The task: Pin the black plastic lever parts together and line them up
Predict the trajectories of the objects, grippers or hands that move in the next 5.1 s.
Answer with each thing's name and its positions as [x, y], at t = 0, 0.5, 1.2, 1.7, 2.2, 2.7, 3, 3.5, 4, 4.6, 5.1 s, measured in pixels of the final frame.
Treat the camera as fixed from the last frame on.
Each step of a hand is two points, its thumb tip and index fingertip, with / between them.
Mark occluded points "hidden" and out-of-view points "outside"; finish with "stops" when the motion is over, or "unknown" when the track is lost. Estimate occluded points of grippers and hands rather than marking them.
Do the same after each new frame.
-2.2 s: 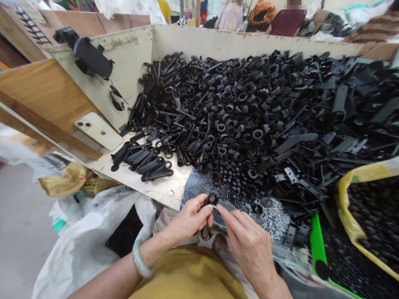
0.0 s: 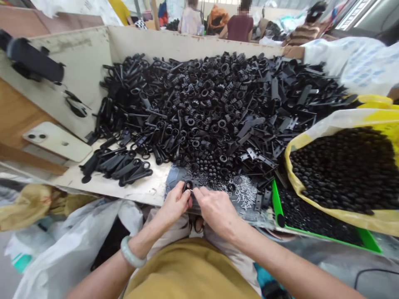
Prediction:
black plastic lever with ring end: [187, 188] [186, 189] [183, 191] [188, 182] [176, 184] [189, 188] [194, 186] [184, 191] stops
small black-handled metal pick: [194, 192] [194, 193] [196, 188] [207, 191] [203, 193] [218, 193] [220, 197] [211, 197] [207, 201] [214, 200] [215, 205]
left hand: [194, 189]/[188, 192] [192, 190]/[190, 194] [189, 188]/[190, 192] [184, 191]/[190, 177] [184, 185]/[181, 186] [191, 190]/[188, 197] [192, 189]/[194, 194] [195, 192]/[192, 197] [193, 199]/[193, 202] [197, 195]/[193, 197] [199, 195]/[189, 201]
right hand: [201, 199]/[196, 198] [203, 197]/[196, 200] [204, 191]/[193, 190] [213, 196]/[205, 192] [198, 190]/[195, 191] [207, 190]/[205, 191] [210, 191]/[206, 193] [200, 193]/[197, 195] [198, 199]/[196, 201] [199, 198]/[198, 200] [201, 200]/[198, 198]

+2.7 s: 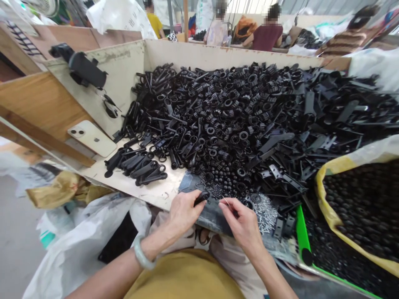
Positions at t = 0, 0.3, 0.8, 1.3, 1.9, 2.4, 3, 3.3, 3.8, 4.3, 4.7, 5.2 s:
black plastic lever with ring end: [201, 198] [206, 196] [196, 201] [196, 205] [196, 203] [198, 204] [202, 214] [202, 212] [203, 208] [201, 204] stops
small black-handled metal pick: [232, 209] [234, 214] [225, 213] [220, 216] [229, 218] [229, 223] [221, 220] [217, 216] [221, 221] [223, 219] [216, 213] [212, 210]
left hand: [203, 200]/[199, 207] [204, 200]/[205, 205] [208, 204]/[205, 209] [205, 211]/[204, 214] [212, 209]/[206, 210] [213, 209]/[201, 212] [208, 228]/[207, 217] [205, 228]/[206, 217] [209, 218]/[208, 216] [209, 205]/[208, 210] [209, 203]/[207, 209] [209, 202]/[208, 207]
right hand: [221, 204]/[218, 204] [224, 206]/[219, 206] [214, 207]/[210, 207] [211, 212]/[208, 214] [212, 212]/[211, 214] [215, 215]/[211, 211] [212, 215]/[210, 212] [212, 213]/[208, 210] [212, 213]/[206, 210] [215, 213]/[207, 204] [223, 216]/[212, 209] [219, 214]/[208, 206]

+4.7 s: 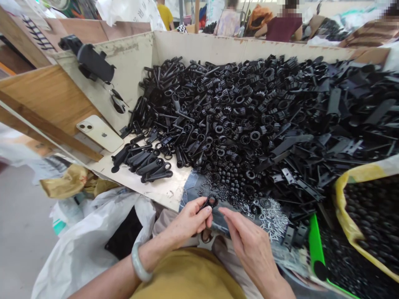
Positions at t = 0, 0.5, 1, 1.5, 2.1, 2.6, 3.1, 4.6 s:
small black-handled metal pick: [223, 216] [218, 212] [215, 211] [213, 211] [211, 210] [216, 209] [211, 210] [233, 223]
left hand: [216, 206]/[213, 211] [217, 205]/[214, 208] [214, 205]/[212, 209] [214, 207]/[208, 206] [211, 204]/[207, 207] [209, 201]/[207, 206] [209, 203]/[206, 207] [218, 211]/[212, 211]
right hand: [230, 220]/[219, 211] [227, 217]/[215, 208] [226, 216]/[213, 208] [215, 222]/[211, 205] [219, 222]/[207, 205] [225, 219]/[212, 207] [222, 220]/[208, 206] [238, 231]/[226, 215]

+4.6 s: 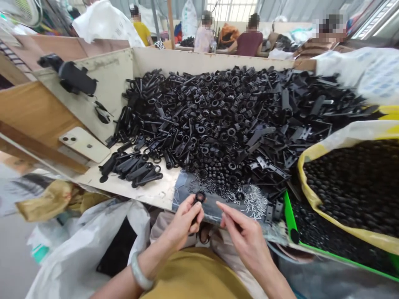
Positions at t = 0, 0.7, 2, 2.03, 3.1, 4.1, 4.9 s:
black plastic lever with ring end: [198, 201] [194, 207] [193, 196] [192, 197] [188, 197] [195, 207] [193, 211]
small black-handled metal pick: [221, 209] [207, 206] [225, 202] [228, 201] [213, 195] [217, 199] hidden
left hand: [206, 200]/[202, 203] [199, 202]/[200, 203] [201, 196]/[197, 200] [201, 198]/[199, 201] [197, 196]/[197, 201] [203, 209]/[198, 213] [204, 214]/[199, 214]
right hand: [225, 215]/[215, 203] [215, 214]/[202, 204] [221, 201]/[214, 195] [220, 198]/[213, 193] [208, 192]/[202, 192] [206, 197]/[200, 196] [199, 206]/[193, 206]

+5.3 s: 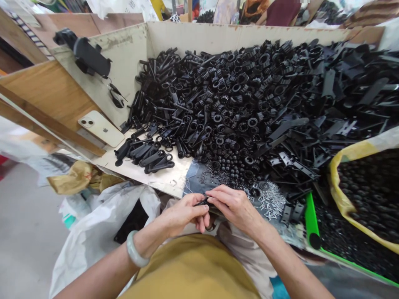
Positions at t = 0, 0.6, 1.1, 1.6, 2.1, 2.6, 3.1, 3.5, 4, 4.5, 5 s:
black plastic lever with ring end: [203, 203] [207, 188] [209, 185] [191, 186] [195, 189] [200, 190] [210, 190] [215, 195] [216, 198] [213, 195] [209, 189]
small black-handled metal pick: hidden [244, 203] [226, 192] [229, 193] [228, 197] [232, 201] [239, 207] [248, 206] [235, 204] [229, 213] [223, 206]
left hand: [216, 206]/[210, 207] [212, 189]/[207, 196] [207, 188]/[207, 193] [206, 186]/[199, 193] [210, 189]/[201, 197] [216, 192]/[205, 198] [224, 192]/[214, 199] [231, 198]/[225, 200] [220, 214]/[222, 201] [219, 200]/[217, 204] [215, 192]/[214, 199]
right hand: [211, 197]/[203, 196] [236, 197]/[231, 199] [220, 189]/[219, 198] [217, 188]/[214, 193] [214, 193]/[211, 194] [218, 195]/[215, 196] [227, 199]/[223, 194] [234, 197]/[231, 194] [225, 198]/[220, 194] [222, 204]/[213, 196] [223, 206]/[212, 190]

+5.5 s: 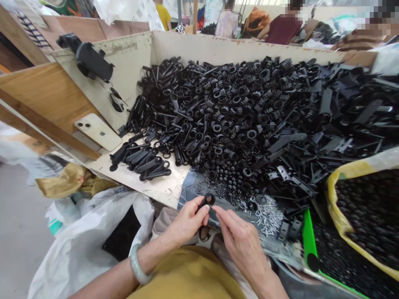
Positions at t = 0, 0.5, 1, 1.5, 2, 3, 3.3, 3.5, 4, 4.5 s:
black plastic lever with ring end: [206, 203] [207, 202] [204, 202] [197, 193] [207, 198] [199, 193] [202, 196] [199, 193] [203, 191] [205, 195]
small black-handled metal pick: [216, 213] [214, 212] [247, 206] [285, 198] [287, 179] [217, 210] [232, 210] [234, 216] [219, 220] hidden
flat black plastic lever plate: hidden hidden hidden hidden [278, 170] [213, 188] [216, 187] [212, 194] [209, 204] [212, 211]
left hand: [214, 207]/[210, 210] [213, 205]/[211, 211] [210, 204]/[206, 209] [205, 197]/[202, 196] [212, 200]/[215, 189] [208, 196]/[210, 188] [211, 196]/[211, 190] [211, 196]/[210, 190] [208, 193]/[211, 186] [211, 197]/[213, 189]
right hand: [223, 217]/[211, 207] [217, 215]/[205, 206] [218, 220]/[207, 209] [280, 200]/[276, 188] [286, 179]/[280, 173] [217, 204]/[209, 193] [224, 197]/[220, 192] [224, 202]/[220, 199] [213, 212]/[207, 199] [212, 213]/[207, 202]

